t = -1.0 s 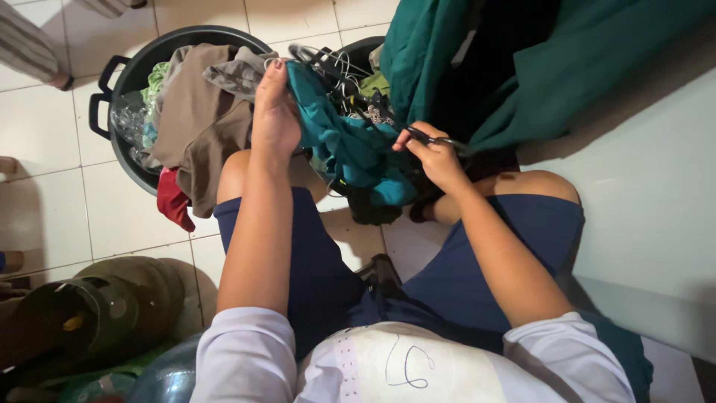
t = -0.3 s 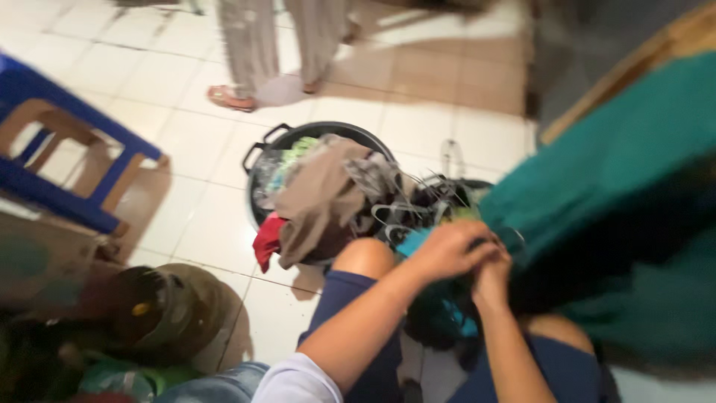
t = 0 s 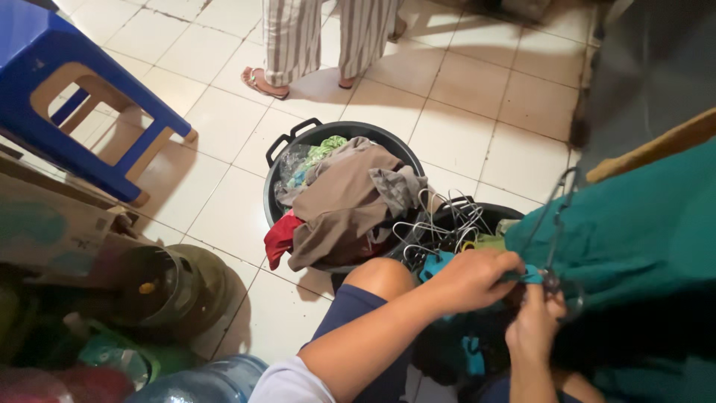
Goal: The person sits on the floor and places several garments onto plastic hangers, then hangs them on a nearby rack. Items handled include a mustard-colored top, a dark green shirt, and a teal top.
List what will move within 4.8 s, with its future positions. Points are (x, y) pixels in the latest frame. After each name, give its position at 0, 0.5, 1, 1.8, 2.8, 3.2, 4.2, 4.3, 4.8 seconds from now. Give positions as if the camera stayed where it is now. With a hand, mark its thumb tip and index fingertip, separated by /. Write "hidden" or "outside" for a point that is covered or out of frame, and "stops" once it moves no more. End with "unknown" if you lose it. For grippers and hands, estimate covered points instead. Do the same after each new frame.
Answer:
teal top: (470, 302) (502, 268) (493, 260) (447, 279) (487, 260) (531, 252) (488, 287) (488, 290) (545, 251)
black plastic hanger: (554, 244) (593, 247) (597, 245) (513, 300) (525, 331) (561, 323) (526, 304) (526, 301) (646, 305)
left hand: (512, 286)/(517, 268) (471, 233)/(477, 210) (461, 227)/(457, 208) (446, 211)/(439, 207) (528, 310)/(555, 303) (534, 278)/(538, 242) (504, 260)/(514, 244) (505, 263)/(511, 239) (471, 244)/(475, 229)
right hand: (532, 276)/(535, 274) (560, 281)/(572, 281) (561, 272)/(574, 277) (515, 309)/(508, 305) (519, 328)/(512, 328) (561, 343)/(541, 328) (530, 327)/(512, 319) (529, 325)/(512, 317) (634, 323)/(627, 305)

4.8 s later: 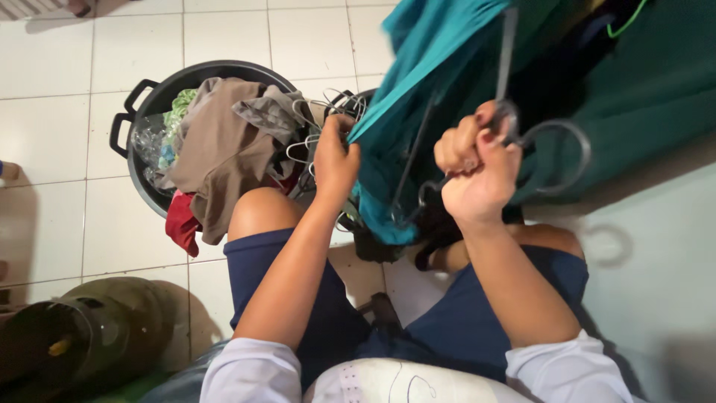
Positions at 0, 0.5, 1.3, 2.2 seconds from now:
teal top: (408, 112) (364, 140) (383, 132) (371, 149)
black plastic hanger: (492, 118) (427, 61) (365, 92) (385, 76)
left hand: (353, 141)/(348, 124) (306, 138)/(303, 135) (312, 131)/(315, 129) (312, 139)/(301, 139)
right hand: (489, 138)/(480, 125) (412, 48)/(424, 54) (347, 92)/(348, 96) (372, 89)/(364, 81)

